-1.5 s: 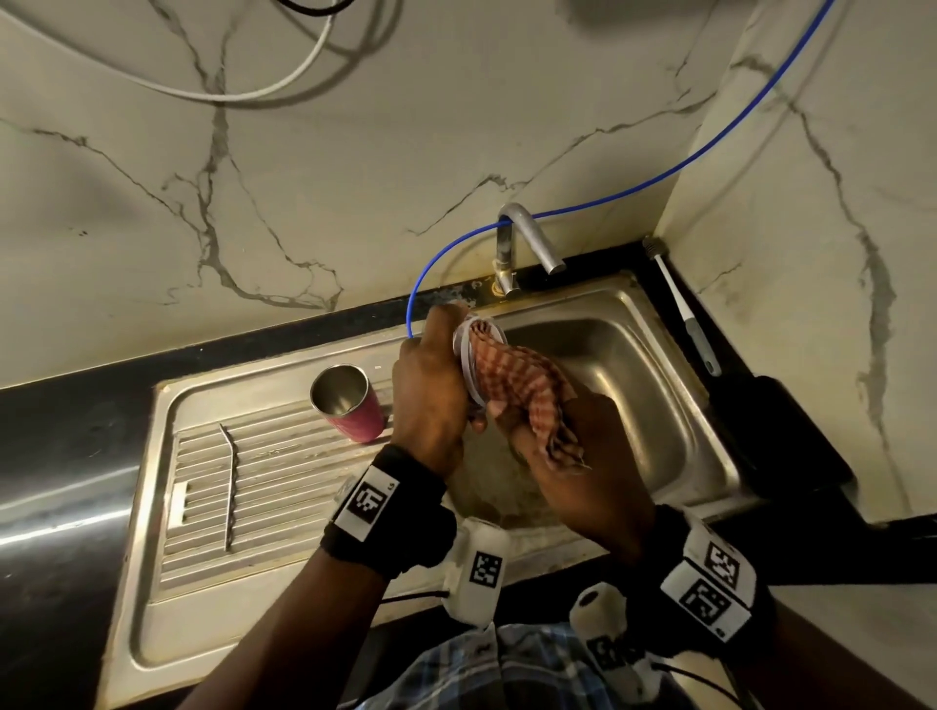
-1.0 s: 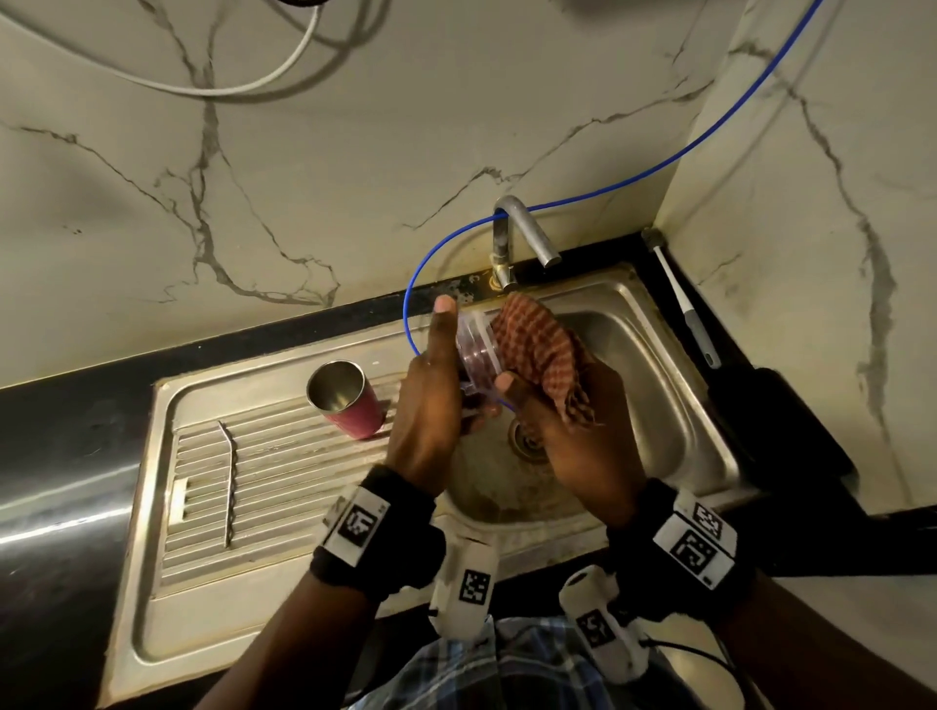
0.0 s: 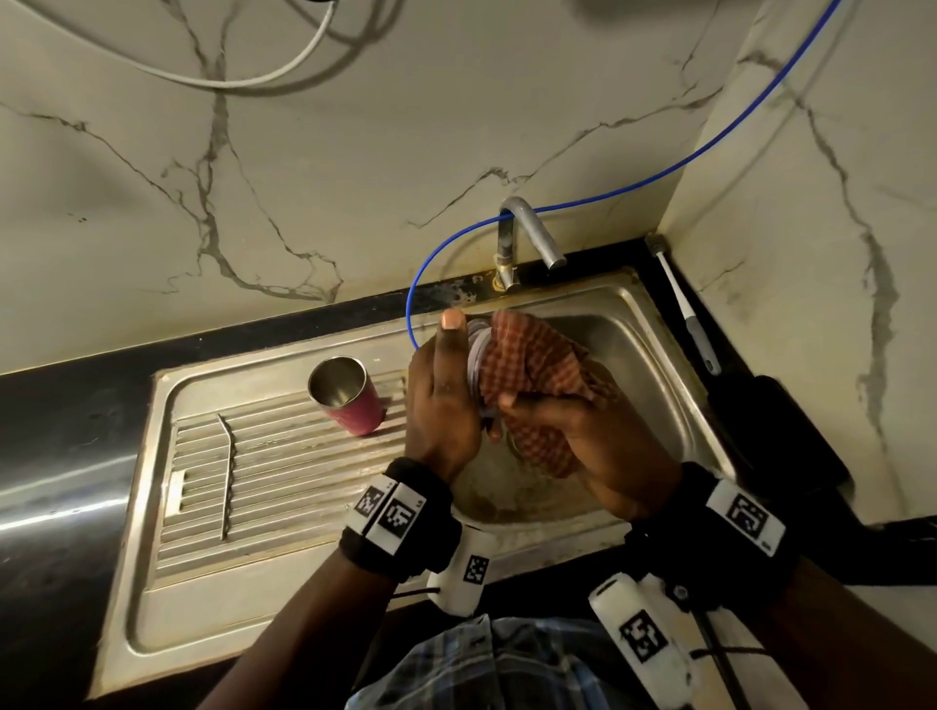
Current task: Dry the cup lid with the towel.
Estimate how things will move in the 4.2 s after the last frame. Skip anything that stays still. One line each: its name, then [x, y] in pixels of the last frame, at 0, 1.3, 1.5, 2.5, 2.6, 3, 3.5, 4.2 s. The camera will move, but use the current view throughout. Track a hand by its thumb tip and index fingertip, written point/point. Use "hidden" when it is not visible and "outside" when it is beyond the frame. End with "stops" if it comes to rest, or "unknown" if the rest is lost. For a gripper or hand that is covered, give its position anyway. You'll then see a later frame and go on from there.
clear plastic cup lid: [477, 360] [473, 356] [492, 339] [483, 357] [491, 364] [479, 352] [465, 370] [482, 374]
red checkered towel: [539, 381] [537, 376] [552, 339] [540, 384] [539, 388] [536, 384] [583, 372] [522, 404]
left hand: [447, 300]/[499, 349] [441, 312]/[514, 354] [454, 309]/[513, 334] [468, 318]/[494, 313] [470, 314]/[498, 326] [485, 345]/[480, 321] [430, 323]/[485, 361] [470, 318]/[495, 366]
right hand: [502, 396]/[490, 367] [514, 391]/[525, 367] [522, 352]/[519, 331] unknown

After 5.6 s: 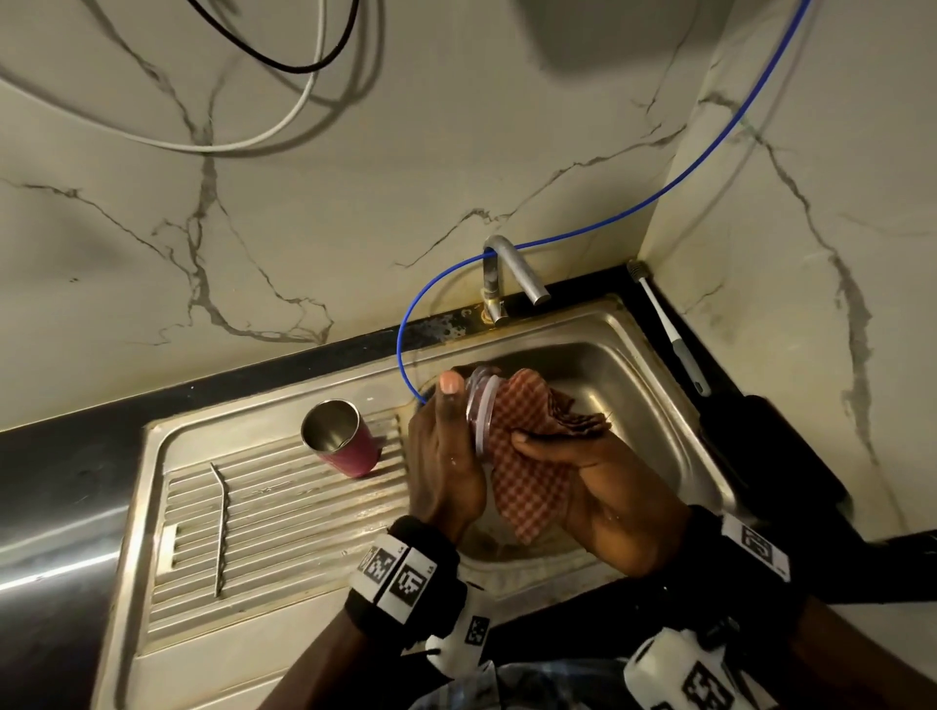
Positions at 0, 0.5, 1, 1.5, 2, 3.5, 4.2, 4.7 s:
clear plastic cup lid: [480, 411] [465, 431] [473, 416] [480, 409] [484, 410] [488, 417] [477, 433] [482, 432]
red checkered towel: [533, 447] [516, 459] [525, 450] [535, 443] [536, 442] [535, 443] [552, 371] [529, 384]
left hand: [444, 366]/[499, 389] [438, 353]/[488, 390] [427, 353]/[492, 369] [433, 348]/[498, 359] [447, 350]/[497, 387] [461, 384]/[487, 367] [428, 371]/[490, 388] [436, 364]/[493, 371]
right hand: [517, 441]/[494, 411] [496, 452]/[481, 440] [503, 446]/[487, 417] [511, 443]/[499, 406] [528, 440]/[491, 427] [511, 441]/[494, 417] [578, 395]/[557, 370] [509, 392]/[509, 356]

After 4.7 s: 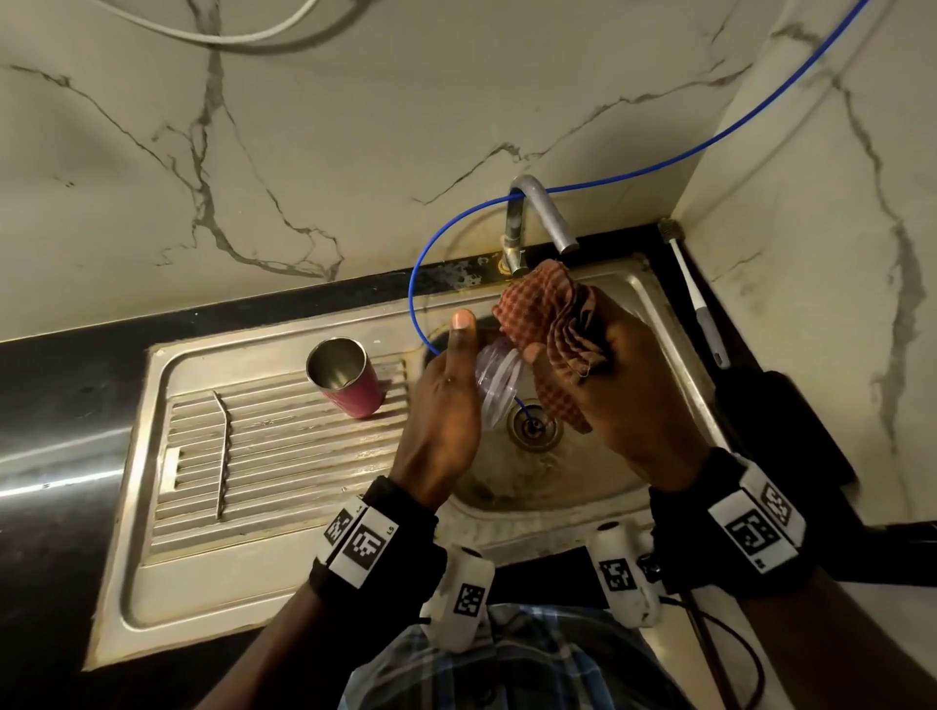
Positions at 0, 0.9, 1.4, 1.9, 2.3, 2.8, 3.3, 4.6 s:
clear plastic cup lid: [498, 381] [506, 375] [510, 368] [501, 371] [498, 365] [505, 359] [529, 381] [473, 327]
red checkered towel: [553, 334] [558, 324] [562, 325] [555, 331] [559, 331] [560, 350] [584, 349] [541, 403]
left hand: [457, 302]/[514, 318] [447, 288]/[516, 355] [455, 290]/[542, 338] [449, 279]/[520, 324] [453, 276]/[491, 363] [456, 267]/[469, 368] [517, 288]/[505, 385] [430, 248]/[464, 273]
right hand: [532, 341]/[535, 302] [549, 333]/[537, 298] [550, 339]/[554, 302] [551, 341]/[550, 319] [551, 348]/[547, 313] [562, 358]/[534, 321] [559, 346]/[552, 328] [536, 356]/[527, 336]

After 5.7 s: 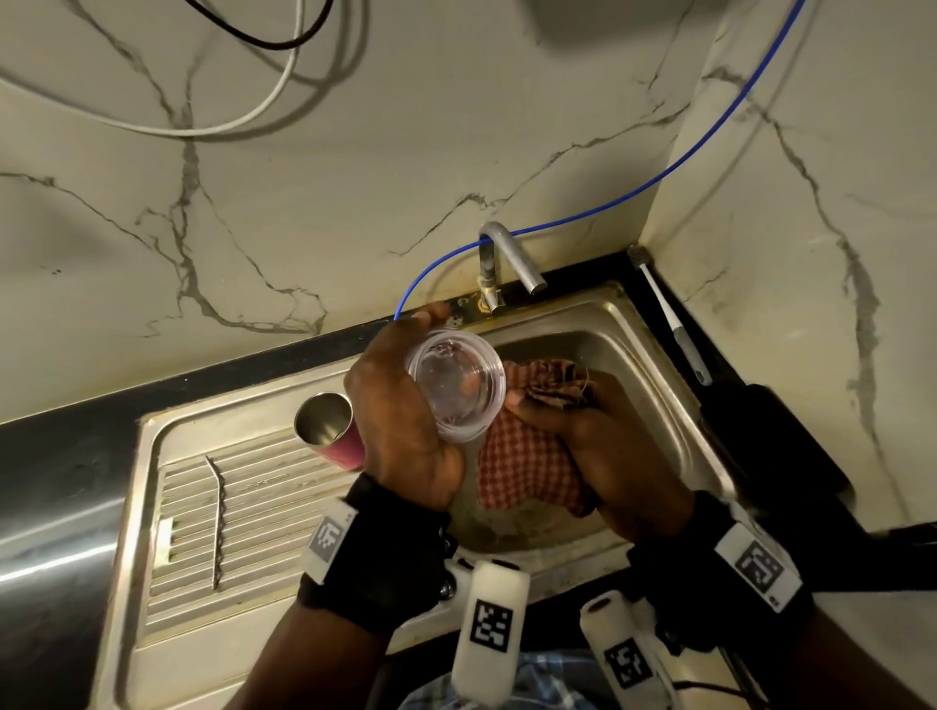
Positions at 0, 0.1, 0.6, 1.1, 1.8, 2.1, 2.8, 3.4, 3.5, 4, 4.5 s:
clear plastic cup lid: [455, 384] [454, 385] [447, 371] [443, 380] [464, 403] [448, 394] [461, 386] [457, 386] [452, 387] [472, 392] [501, 407]
red checkered towel: [533, 439] [533, 445] [521, 458] [525, 459] [548, 421] [535, 456] [541, 441] [524, 465] [536, 444] [541, 436] [573, 399]
left hand: [432, 321]/[445, 320] [431, 321]/[444, 319] [420, 315]/[438, 314] [409, 329]/[430, 327] [422, 336]/[475, 350] [408, 340]/[444, 340] [417, 336]/[456, 334] [411, 337]/[450, 341] [402, 339]/[444, 345] [446, 344]/[472, 360] [478, 373]/[500, 374]
right hand: [514, 395]/[501, 384] [512, 402]/[499, 393] [502, 412]/[494, 397] [501, 415]/[494, 402] [524, 383]/[513, 366] [515, 417]/[506, 400] [519, 400]/[512, 392] [510, 474]/[480, 406] [528, 461]/[496, 398] [527, 441]/[510, 395] [556, 396]/[544, 355]

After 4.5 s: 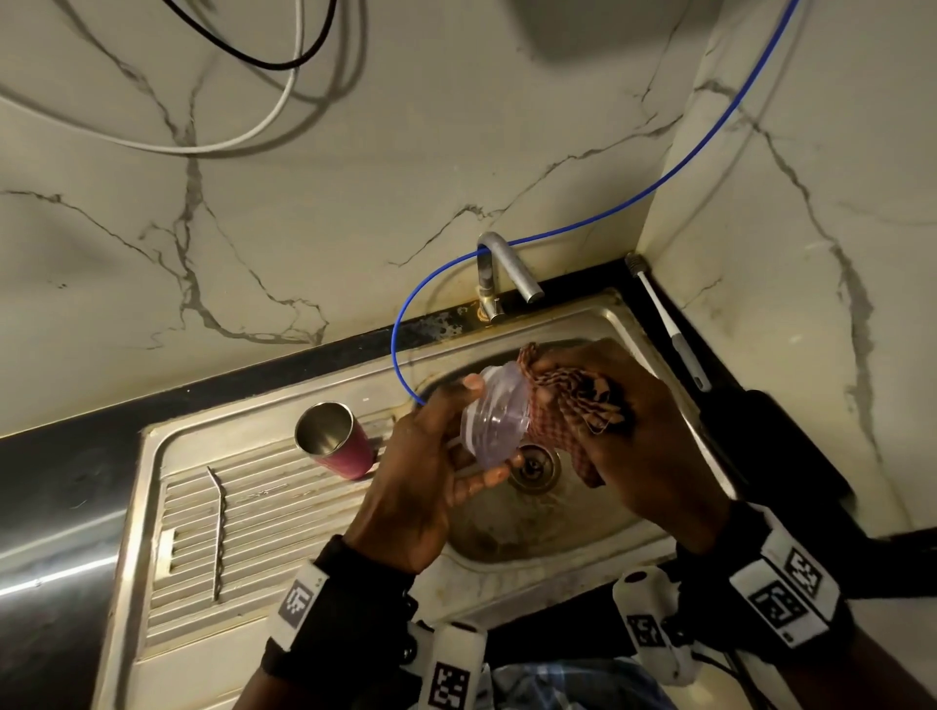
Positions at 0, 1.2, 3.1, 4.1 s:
clear plastic cup lid: [498, 416] [475, 416] [491, 432] [456, 379]
red checkered towel: [568, 407] [555, 421] [538, 387] [535, 433]
left hand: [474, 381]/[497, 383] [437, 354]/[475, 390] [466, 377]/[501, 395] [414, 348]/[459, 363]
right hand: [552, 404]/[539, 363] [536, 416]/[522, 370] [522, 381]/[503, 359] [528, 419]/[527, 425]

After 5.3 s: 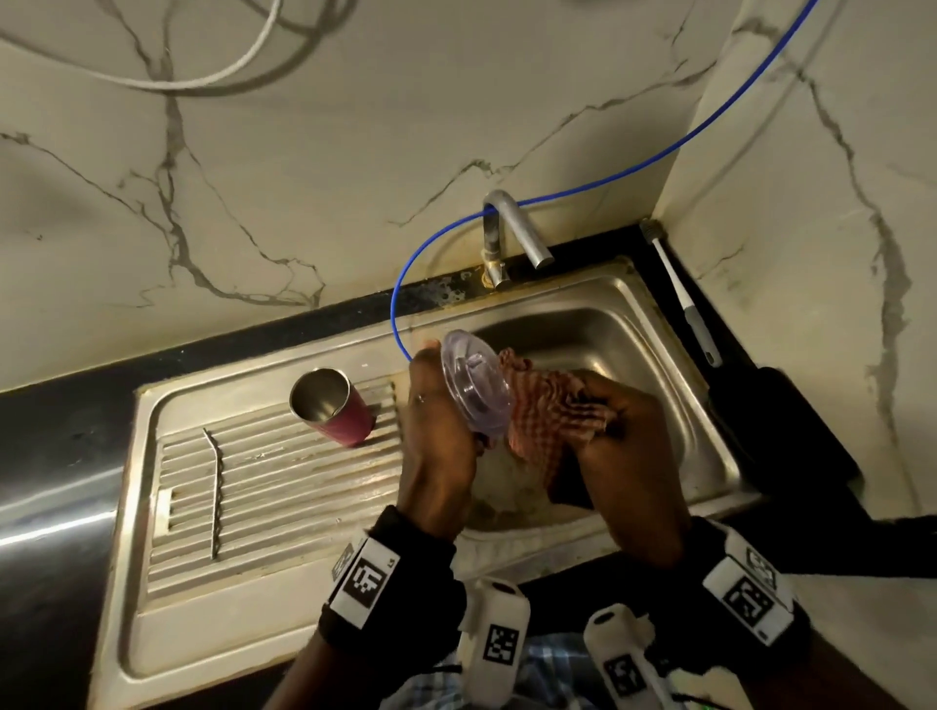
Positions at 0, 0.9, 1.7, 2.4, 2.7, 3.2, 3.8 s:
clear plastic cup lid: [476, 384] [460, 400] [430, 376] [448, 407] [470, 416] [439, 401] [453, 405]
red checkered towel: [550, 416] [512, 410] [500, 419] [497, 416] [503, 388] [503, 440] [507, 440]
left hand: [430, 344]/[478, 382] [431, 368]/[481, 383] [396, 350]/[435, 368] [416, 376]/[463, 395] [429, 383]/[486, 402] [405, 379]/[451, 395] [424, 382]/[464, 392]
right hand: [533, 401]/[528, 383] [500, 410]/[486, 393] [492, 427]/[476, 396] [502, 424]/[475, 400] [500, 391]/[482, 369] [494, 451]/[471, 417] [518, 469]/[479, 424]

